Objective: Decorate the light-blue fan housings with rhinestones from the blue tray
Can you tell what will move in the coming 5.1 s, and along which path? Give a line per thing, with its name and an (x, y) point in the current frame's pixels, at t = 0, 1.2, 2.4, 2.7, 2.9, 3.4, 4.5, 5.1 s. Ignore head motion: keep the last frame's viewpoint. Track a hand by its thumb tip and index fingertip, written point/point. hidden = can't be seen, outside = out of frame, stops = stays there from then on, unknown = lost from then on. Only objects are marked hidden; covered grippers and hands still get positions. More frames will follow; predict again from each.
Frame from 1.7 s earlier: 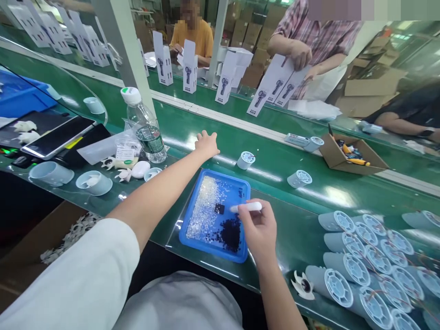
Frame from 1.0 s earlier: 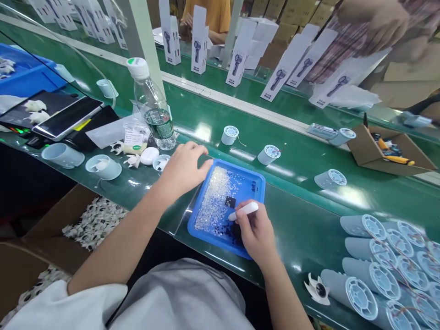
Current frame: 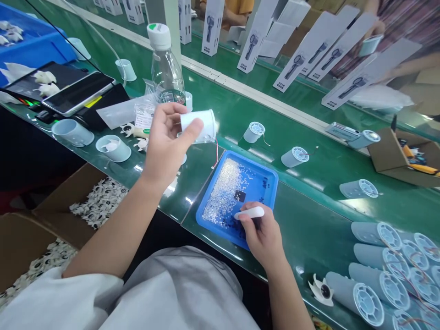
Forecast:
white rhinestone picker pen: (250, 214) (272, 192) (277, 216) (239, 197) (239, 223) (270, 193) (256, 211) (264, 196)
light-blue fan housing: (199, 126) (200, 162) (219, 177) (224, 155) (227, 181) (248, 122) (302, 153) (302, 153)
light-blue fan housing: (188, 101) (188, 101) (188, 101) (188, 101) (188, 101) (188, 101) (247, 103) (206, 147)
left hand: (201, 122)/(189, 114) (188, 147)/(193, 148) (216, 167)/(214, 175) (234, 131)/(217, 154) (246, 132)/(224, 176) (257, 133)/(251, 116) (251, 93)/(232, 94) (199, 130)/(201, 137)
right hand: (242, 214)/(243, 210) (269, 190)/(270, 191) (267, 216)/(283, 210) (233, 201)/(232, 203) (226, 220)/(215, 210) (269, 195)/(267, 189) (250, 210)/(249, 213) (255, 194)/(255, 196)

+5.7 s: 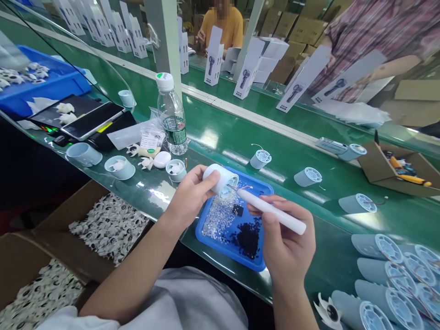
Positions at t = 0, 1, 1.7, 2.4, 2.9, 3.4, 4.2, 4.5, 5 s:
white rhinestone picker pen: (271, 212) (238, 233) (261, 216) (250, 227) (248, 229) (259, 222) (266, 213) stops
light-blue fan housing: (221, 182) (225, 195) (243, 146) (298, 175) stops
light-blue fan housing: (176, 170) (176, 170) (176, 170) (182, 169) (180, 171) (180, 166) (209, 182) (207, 184) (207, 186)
left hand: (220, 169)/(216, 176) (233, 176)/(232, 192) (245, 155)/(251, 144) (193, 180)/(192, 171) (183, 173)/(185, 163) (173, 160)/(170, 157) (203, 175)/(205, 179) (203, 176)/(203, 180) (205, 178)/(208, 181)
right hand: (267, 211)/(275, 205) (237, 241)/(218, 223) (258, 213)/(257, 213) (245, 226)/(246, 226) (242, 226)/(243, 225) (256, 217)/(259, 218) (261, 208)/(264, 211) (255, 210)/(258, 213) (257, 211)/(260, 207)

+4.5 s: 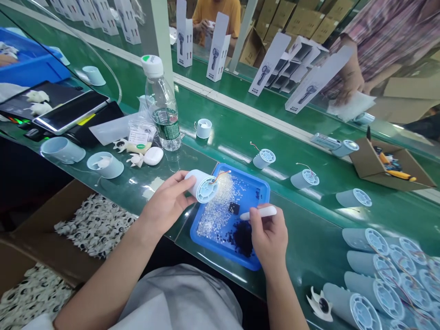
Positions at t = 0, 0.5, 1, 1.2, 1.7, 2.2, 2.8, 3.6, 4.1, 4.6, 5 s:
white rhinestone picker pen: (258, 213) (261, 213) (278, 231) (276, 231) (277, 234) (278, 241) (224, 249) (265, 206) (266, 210) (255, 212) (254, 225)
light-blue fan housing: (202, 186) (203, 189) (210, 199) (213, 201) (217, 202) (217, 204) (224, 212) (229, 132) (237, 140) (250, 152) (250, 152)
light-blue fan housing: (203, 128) (203, 128) (203, 128) (203, 128) (203, 128) (203, 128) (203, 128) (203, 128) (273, 129) (234, 111) (168, 172)
left hand: (197, 175)/(197, 180) (199, 177)/(202, 180) (209, 188)/(209, 191) (212, 190)/(211, 195) (215, 192)/(213, 196) (217, 193)/(213, 199) (215, 172)/(203, 214) (235, 148)/(232, 135) (257, 138)/(255, 136) (210, 95)/(204, 109) (155, 161)/(158, 159)
right hand: (252, 210)/(255, 212) (255, 212)/(258, 207) (272, 229)/(283, 223) (271, 230)/(281, 224) (273, 233)/(282, 227) (267, 239)/(283, 233) (220, 261)/(210, 231) (272, 217)/(249, 208) (264, 209)/(263, 208) (251, 211)/(250, 211) (246, 225)/(247, 225)

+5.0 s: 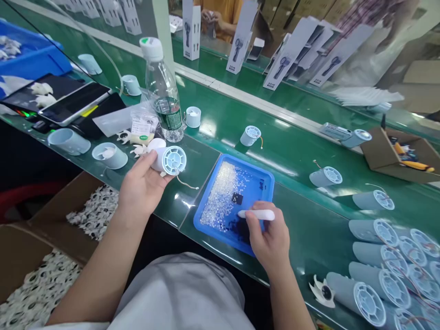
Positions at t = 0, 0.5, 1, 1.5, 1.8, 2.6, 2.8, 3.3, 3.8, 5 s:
white rhinestone picker pen: (256, 214) (241, 223) (268, 210) (245, 219) (248, 218) (256, 197) (275, 213) (261, 219) (213, 220) (272, 197)
light-blue fan housing: (169, 160) (177, 170) (179, 170) (181, 176) (181, 175) (190, 178) (200, 185) (206, 191) (197, 188) (226, 136)
left hand: (156, 151)/(159, 149) (164, 159)/(161, 165) (166, 162)/(164, 169) (170, 165)/(167, 171) (171, 167)/(166, 172) (178, 168)/(182, 170) (192, 175)/(192, 181) (203, 184)/(199, 190) (190, 166)/(185, 187) (225, 139)/(236, 124)
right hand: (248, 214)/(249, 214) (236, 221)/(235, 223) (261, 209)/(265, 208) (239, 217)/(241, 217) (240, 218)/(242, 217) (251, 196)/(256, 196) (268, 210)/(273, 206) (255, 217)/(264, 212) (212, 221)/(209, 229) (269, 192)/(269, 193)

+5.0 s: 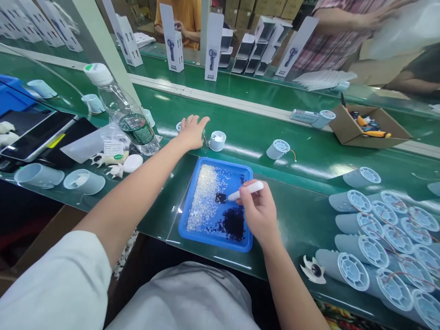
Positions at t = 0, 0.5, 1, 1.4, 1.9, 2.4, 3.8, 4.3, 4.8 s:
white rhinestone picker pen: (245, 191) (238, 192) (232, 204) (227, 220) (225, 222) (246, 196) (230, 216) (222, 223) (194, 220)
light-blue fan housing: (217, 140) (216, 128) (184, 152) (142, 184) (142, 191) (147, 193) (170, 196) (175, 203) (169, 192)
left hand: (200, 143)/(209, 127) (216, 135)/(214, 131) unknown
right hand: (242, 187)/(243, 188) (234, 192)/(235, 191) (226, 204)/(229, 205) (220, 220)/(222, 221) (219, 221)/(219, 221) (237, 193)/(247, 196) (222, 213)/(230, 207) (214, 223)/(225, 217) (190, 225)/(192, 232)

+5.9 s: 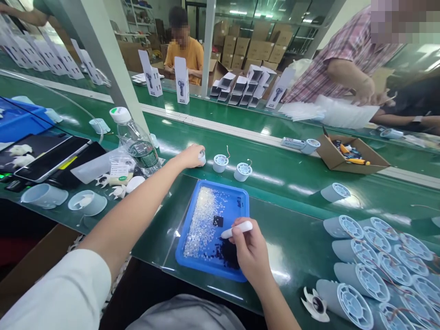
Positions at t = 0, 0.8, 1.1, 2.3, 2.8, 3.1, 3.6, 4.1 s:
white rhinestone picker pen: (236, 229) (219, 246) (215, 248) (227, 233) (195, 234) (215, 224) (237, 214) (236, 222)
light-blue fan housing: (201, 158) (147, 202) (138, 209) (182, 213) (174, 206) (196, 183) (214, 164) (215, 155)
left hand: (203, 163)/(205, 149) (125, 204)/(131, 190) (114, 206)/(126, 193) (173, 209)/(176, 212) (163, 186)/(163, 205) unknown
right hand: (236, 226)/(234, 227) (218, 243)/(216, 244) (212, 247)/(210, 248) (227, 234)/(228, 227) (192, 236)/(191, 247) unknown

